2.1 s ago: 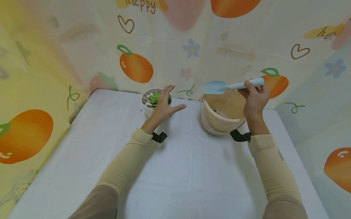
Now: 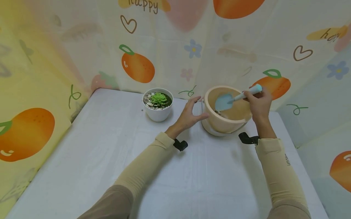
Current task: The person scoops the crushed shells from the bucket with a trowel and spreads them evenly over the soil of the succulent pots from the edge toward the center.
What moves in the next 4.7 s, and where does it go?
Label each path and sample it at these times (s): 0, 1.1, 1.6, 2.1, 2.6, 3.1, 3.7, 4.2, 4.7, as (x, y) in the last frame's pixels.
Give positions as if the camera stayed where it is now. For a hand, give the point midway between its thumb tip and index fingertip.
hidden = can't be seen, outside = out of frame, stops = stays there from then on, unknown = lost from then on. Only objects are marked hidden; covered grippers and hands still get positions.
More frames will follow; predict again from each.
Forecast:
light blue garden trowel: (236, 99) (230, 104) (224, 103) (222, 103) (223, 104) (224, 104) (225, 103) stops
right hand: (243, 90) (224, 100) (221, 97) (218, 96) (220, 97) (221, 96) (222, 95) (222, 96) (230, 91)

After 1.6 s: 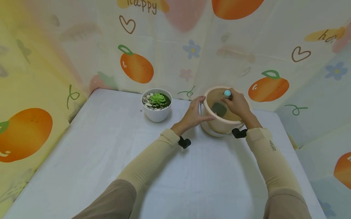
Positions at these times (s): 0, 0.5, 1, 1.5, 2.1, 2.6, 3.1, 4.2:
light blue garden trowel: (223, 104) (220, 104) (222, 105) (223, 105) (224, 104) (224, 104) (226, 104) (231, 101)
right hand: (220, 97) (217, 97) (218, 97) (220, 96) (221, 95) (221, 97) (229, 92) (237, 89)

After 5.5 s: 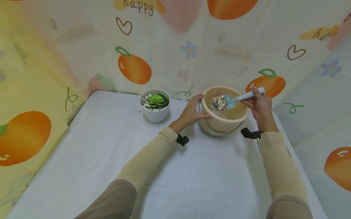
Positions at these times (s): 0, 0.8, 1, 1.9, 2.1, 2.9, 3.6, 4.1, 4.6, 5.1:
light blue garden trowel: (238, 99) (239, 98) (239, 98) (238, 98) (237, 97) (232, 94) (222, 90) (212, 89) (201, 88) (194, 87)
left hand: (204, 106) (203, 105) (203, 105) (201, 105) (201, 105) (194, 101) (184, 99) (176, 96) (168, 93) (162, 92)
right hand: (248, 87) (251, 87) (251, 87) (250, 87) (250, 87) (246, 84) (235, 81) (224, 82) (214, 79) (206, 79)

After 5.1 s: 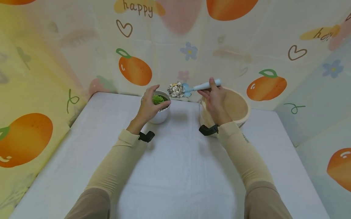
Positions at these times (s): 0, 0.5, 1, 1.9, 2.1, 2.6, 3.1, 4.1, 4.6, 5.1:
light blue garden trowel: (195, 88) (189, 87) (183, 87) (172, 90) (171, 91) (170, 93) stops
left hand: (162, 93) (155, 93) (149, 96) (145, 101) (145, 101) (147, 101) stops
right hand: (206, 80) (200, 78) (193, 77) (182, 81) (181, 82) (179, 83) (176, 84) stops

